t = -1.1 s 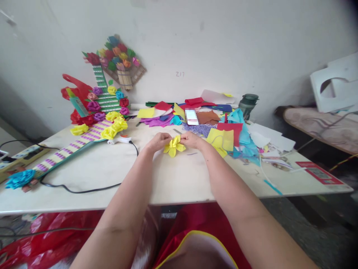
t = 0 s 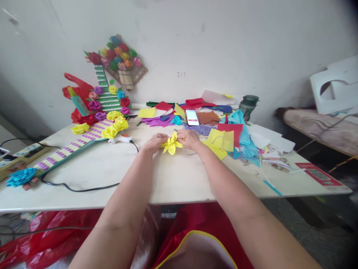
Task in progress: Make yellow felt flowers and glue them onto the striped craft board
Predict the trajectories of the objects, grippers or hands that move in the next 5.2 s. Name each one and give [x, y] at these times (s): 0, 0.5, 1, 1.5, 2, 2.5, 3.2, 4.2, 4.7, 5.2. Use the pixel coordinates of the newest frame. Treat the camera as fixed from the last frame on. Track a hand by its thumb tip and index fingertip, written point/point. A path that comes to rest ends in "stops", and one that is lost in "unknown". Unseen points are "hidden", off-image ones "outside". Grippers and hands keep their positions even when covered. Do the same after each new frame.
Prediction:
thin wooden stick: hidden hidden hidden hidden hidden hidden [180, 135] [184, 134] [188, 130] [179, 130]
left hand: [172, 141]/[169, 143] [171, 134]/[170, 139] [171, 138]/[172, 138] [171, 138]/[169, 142] [169, 142]/[168, 143] [171, 136]/[170, 141] [172, 141]/[174, 139] [170, 140]/[171, 137] stops
right hand: [176, 138]/[176, 142] [178, 137]/[177, 140] [180, 136]/[179, 139] [179, 138]/[178, 142] [175, 140]/[174, 143] [177, 138]/[176, 142] [180, 137]/[179, 139] [181, 136]/[180, 135] [186, 130]/[184, 131] [182, 132]/[177, 128]

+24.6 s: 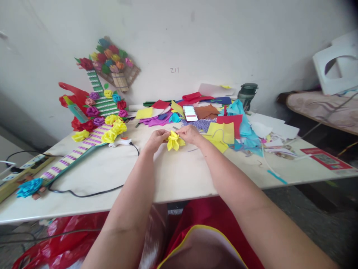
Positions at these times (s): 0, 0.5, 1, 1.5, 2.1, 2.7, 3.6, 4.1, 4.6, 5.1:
yellow felt flower: [175, 140] [173, 139] [175, 140] [173, 138] [175, 140] [173, 139] [173, 139] [173, 139] [172, 137] [169, 135]
thin wooden stick: hidden hidden hidden hidden hidden hidden [170, 130] [172, 130] [176, 131] [179, 130]
left hand: [172, 133]/[170, 137] [170, 133]/[169, 136] [172, 133]/[171, 135] [169, 132]/[169, 136] [172, 133]/[172, 135] [169, 133]/[170, 135] [168, 134]/[169, 131] [170, 136]/[169, 130] [169, 135]/[168, 131] [166, 133]/[164, 130]
right hand: [178, 134]/[174, 134] [178, 133]/[173, 133] [178, 134]/[173, 132] [177, 132]/[173, 132] [178, 134]/[173, 132] [178, 132]/[173, 132] [177, 132]/[172, 131] [177, 133]/[171, 128] [177, 132]/[178, 128] [181, 131]/[183, 130]

